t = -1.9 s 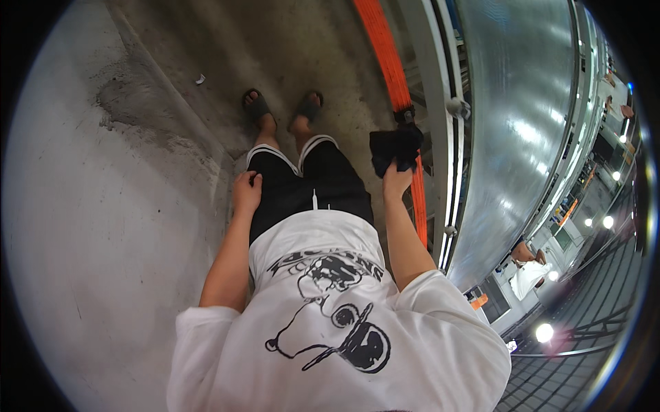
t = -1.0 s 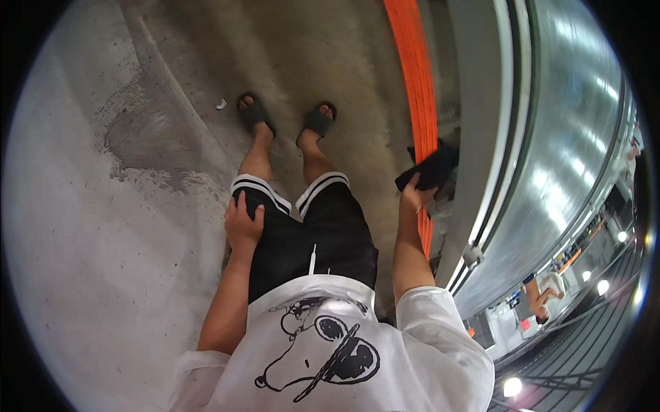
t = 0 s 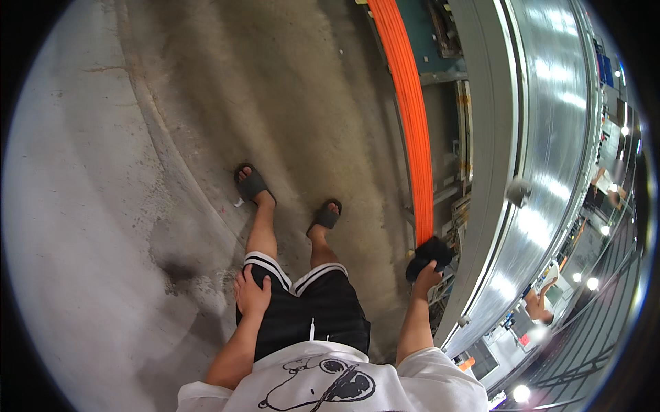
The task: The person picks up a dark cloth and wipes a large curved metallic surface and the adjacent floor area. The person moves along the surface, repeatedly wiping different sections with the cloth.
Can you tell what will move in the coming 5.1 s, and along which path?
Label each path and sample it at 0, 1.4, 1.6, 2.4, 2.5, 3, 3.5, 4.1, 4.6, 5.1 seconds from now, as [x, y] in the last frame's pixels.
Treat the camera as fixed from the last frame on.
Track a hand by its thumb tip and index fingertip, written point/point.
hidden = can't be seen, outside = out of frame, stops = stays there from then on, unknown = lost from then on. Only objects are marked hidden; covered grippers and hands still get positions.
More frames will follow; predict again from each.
dark cloth: [431, 255] outside [400, 67] outside outside outside outside outside outside outside
right hand: [429, 251]/[431, 255] outside [409, 87]/[418, 97] outside outside outside outside outside outside outside

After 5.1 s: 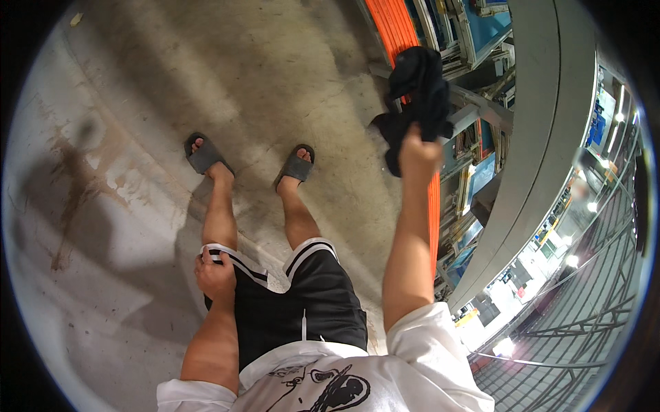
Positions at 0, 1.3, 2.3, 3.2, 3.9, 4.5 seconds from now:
dark cloth: [417, 101] [231, 192] [358, 250] [399, 266] [573, 186] [477, 253]
left hand: [221, 256]/[205, 249] [216, 256]/[201, 248] [212, 254]/[197, 246] [197, 244]/[184, 239] [210, 245]/[195, 239] [229, 249]/[217, 246]
right hand: [413, 131]/[420, 132] [294, 196]/[284, 167] [386, 267]/[387, 261] [388, 257]/[388, 255] [568, 225]/[595, 204] [507, 262]/[505, 248]

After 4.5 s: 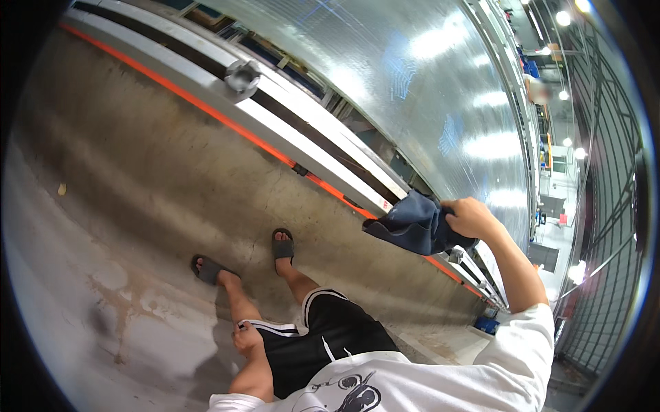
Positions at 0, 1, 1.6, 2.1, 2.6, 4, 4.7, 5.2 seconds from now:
dark cloth: [418, 225] [307, 194] [279, 142] [181, 87] [294, 137] [151, 55] [138, 51] hidden
left hand: [248, 323]/[240, 325] [247, 322]/[237, 323] [203, 308]/[199, 311] [136, 298]/[136, 300] [111, 258]/[106, 258] [41, 222]/[45, 230] [20, 184]/[21, 189] unknown
right hand: [449, 213]/[444, 204] [295, 252]/[284, 227] [296, 147]/[315, 139] [176, 97]/[192, 80] [277, 146]/[292, 150] [144, 53]/[158, 50] [129, 57]/[145, 49] unknown

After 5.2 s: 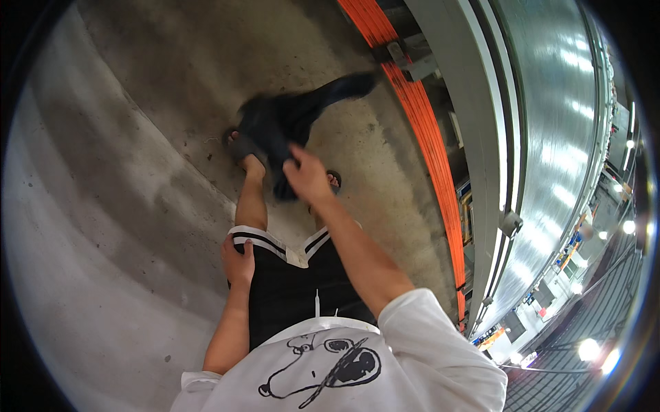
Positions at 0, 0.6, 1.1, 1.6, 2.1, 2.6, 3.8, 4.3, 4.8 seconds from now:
dark cloth: [283, 122] [438, 80] [410, 162] [438, 83] [444, 96] [407, 84] [320, 129] outside [327, 54]
left hand: [249, 242]/[231, 234] [242, 229]/[229, 225] [239, 228]/[226, 224] [242, 230]/[230, 225] [244, 229]/[231, 225] [241, 228]/[227, 224] [226, 218]/[216, 214] [216, 199]/[207, 197] [190, 176]/[179, 164]
right hand: [291, 160]/[294, 143] [460, 85]/[475, 87] [441, 158]/[444, 143] [444, 80]/[451, 73] [455, 105]/[465, 99] [413, 88]/[432, 70] [363, 106]/[382, 96] [331, 16]/[351, 3] [204, 8]/outside

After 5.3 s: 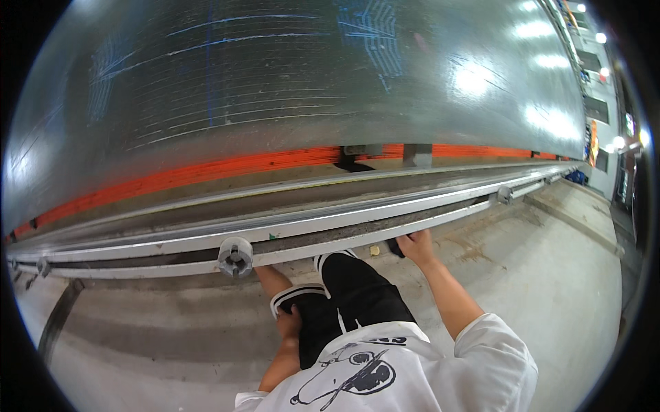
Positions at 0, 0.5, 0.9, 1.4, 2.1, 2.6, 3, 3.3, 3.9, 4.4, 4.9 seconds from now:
dark cloth: [396, 246] [437, 265] [411, 138] [401, 178] [393, 166] [289, 276] [316, 185] [354, 128] [180, 129] [145, 131] [272, 108]
left hand: [293, 304]/[276, 305] [256, 309]/[240, 308] [258, 307]/[240, 307] [262, 305]/[244, 306] [259, 306]/[243, 308] [267, 305]/[253, 307] [263, 303]/[250, 305] [264, 301]/[254, 303] [260, 303]/[251, 305] [240, 304]/[236, 304] [207, 299]/[208, 299]
right hand: [393, 229]/[392, 216] [476, 276]/[476, 251] [448, 179]/[425, 154] [414, 177]/[407, 160] [375, 195]/[347, 159] [321, 341]/[288, 332] [337, 184]/[342, 167] [366, 128]/[379, 117] [211, 146]/[200, 132] [141, 153]/[143, 129] [264, 110]/[275, 97]

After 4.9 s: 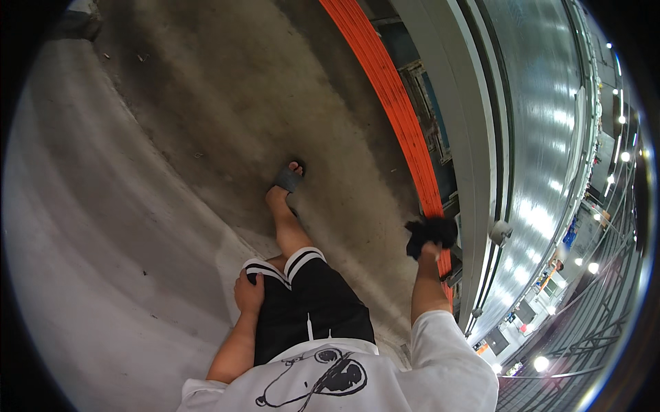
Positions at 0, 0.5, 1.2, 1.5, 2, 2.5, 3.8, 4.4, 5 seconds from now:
dark cloth: [431, 234] [202, 1] [354, 80] outside outside [363, 206] outside outside outside
left hand: [260, 275]/[243, 269] [208, 265]/[187, 257] [151, 228]/[137, 222] [148, 210]/[137, 202] [139, 193]/[131, 189] [94, 142]/[93, 148] [86, 98]/[82, 105] [88, 105]/[84, 110] [90, 108]/[86, 111]
right hand: [432, 233]/[434, 229] [244, 29]/[243, 7] [323, 83]/[342, 71] [294, 25]/outside outside [390, 196]/[398, 185] outside outside outside

